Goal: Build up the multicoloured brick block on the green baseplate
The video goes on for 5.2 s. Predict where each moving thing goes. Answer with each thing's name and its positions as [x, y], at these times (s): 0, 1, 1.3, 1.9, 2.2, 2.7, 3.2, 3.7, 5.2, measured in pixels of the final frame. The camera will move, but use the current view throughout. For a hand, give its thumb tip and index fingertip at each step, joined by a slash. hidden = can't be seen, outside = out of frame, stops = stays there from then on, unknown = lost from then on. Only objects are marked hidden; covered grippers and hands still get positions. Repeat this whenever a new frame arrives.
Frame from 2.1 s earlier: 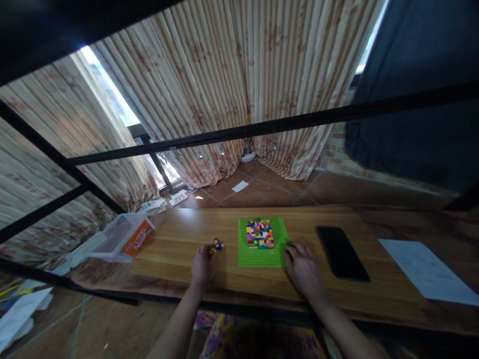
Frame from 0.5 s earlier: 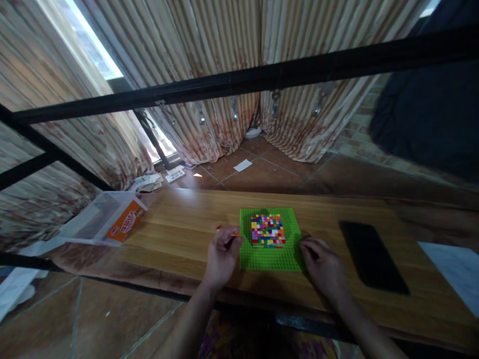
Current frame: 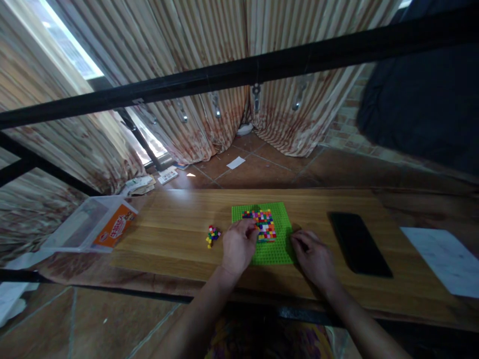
small yellow brick: [209, 246] [209, 246] [209, 246] [209, 247] [209, 247] [231, 237] [256, 226] hidden hidden
left hand: [256, 231]/[258, 224] [255, 223]/[254, 217] [256, 224]/[255, 219] [224, 238]/[223, 237] [212, 249]/[209, 249] [225, 242]/[229, 241] [255, 225]/[258, 229] [254, 224]/[257, 228] [207, 244]/[210, 237]

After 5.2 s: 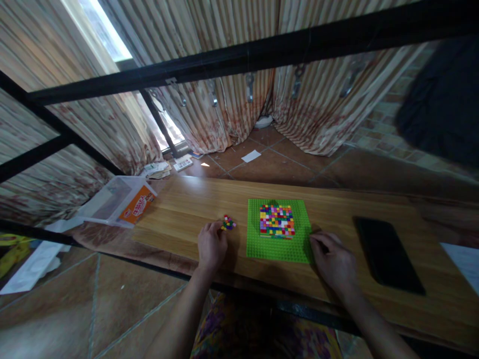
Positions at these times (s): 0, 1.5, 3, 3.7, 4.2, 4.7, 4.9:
small yellow brick: [223, 228] [273, 221] hidden hidden hidden hidden hidden
left hand: [221, 232]/[224, 225] [273, 221]/[276, 224] [220, 238]/[221, 233] [222, 233]/[226, 231] [221, 233]/[224, 235] [227, 232]/[231, 229] [227, 232]/[227, 226]

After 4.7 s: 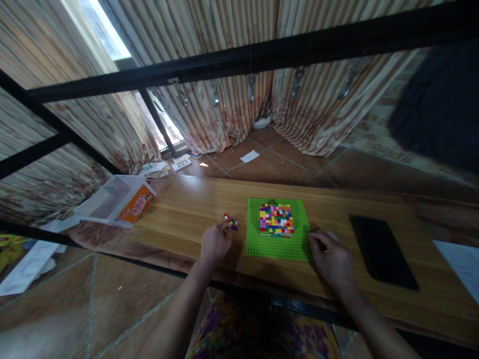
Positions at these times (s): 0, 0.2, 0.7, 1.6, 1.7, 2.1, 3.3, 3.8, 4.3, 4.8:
small yellow brick: [227, 228] [226, 228] [259, 218] hidden hidden hidden hidden hidden hidden hidden
small yellow brick: hidden hidden hidden [230, 221] [230, 221] [230, 221] [230, 224] [250, 223] [271, 219] hidden
left hand: [227, 231]/[231, 228] [227, 231]/[227, 225] [257, 220]/[265, 221] [265, 218]/[271, 214] [265, 218]/[271, 215] [267, 222]/[272, 221] [231, 225]/[234, 220] [248, 225]/[253, 224] [268, 222]/[272, 220] [269, 222]/[271, 221]

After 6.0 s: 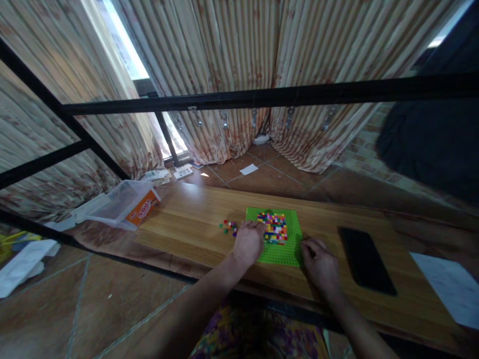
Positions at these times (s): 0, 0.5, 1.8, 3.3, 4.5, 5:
small green brick: [225, 231] [225, 231] [261, 225] hidden hidden hidden
left hand: [262, 233]/[267, 233] [218, 238]/[222, 237] [260, 224]/[264, 228] [268, 219]/[261, 219] [266, 220]/[263, 221] [217, 228]/[216, 226]

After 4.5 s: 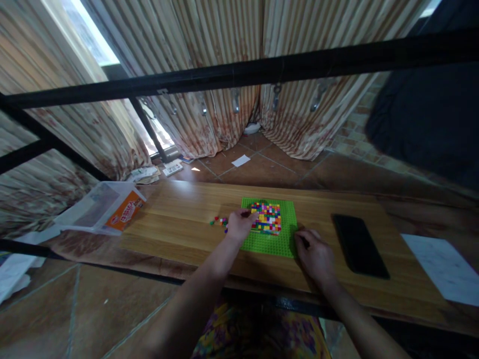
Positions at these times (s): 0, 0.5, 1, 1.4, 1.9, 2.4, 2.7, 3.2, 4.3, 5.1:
small green brick: [212, 222] [212, 222] [213, 224] [254, 224] [254, 219] hidden hidden hidden hidden hidden
small dark green brick: hidden [219, 224] hidden hidden hidden hidden hidden [220, 227] [232, 221] [252, 212]
left hand: [258, 213]/[255, 215] [208, 226]/[207, 223] [216, 225]/[220, 226] [252, 221]/[257, 219] [254, 219]/[259, 219] [255, 223]/[258, 226] [244, 221]/[248, 216] [222, 228]/[227, 224] [233, 217]/[234, 220] [253, 211]/[257, 217]

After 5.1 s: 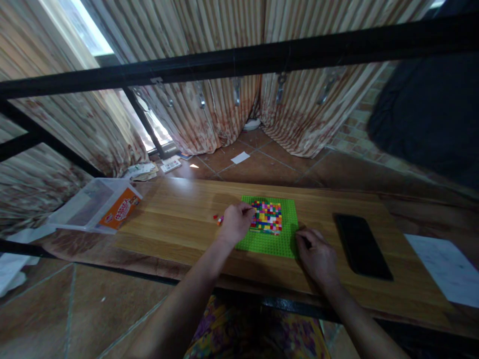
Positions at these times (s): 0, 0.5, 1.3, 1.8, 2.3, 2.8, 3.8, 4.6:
small red brick: [215, 217] [215, 217] [214, 218] [214, 219] [233, 214] [252, 211] [252, 208] hidden
left hand: [253, 211]/[257, 217] [254, 211]/[255, 213] [233, 208]/[236, 216] [214, 219]/[220, 219] [234, 217]/[237, 215] [251, 216]/[256, 214] [255, 212]/[251, 209] [245, 205]/[242, 210]

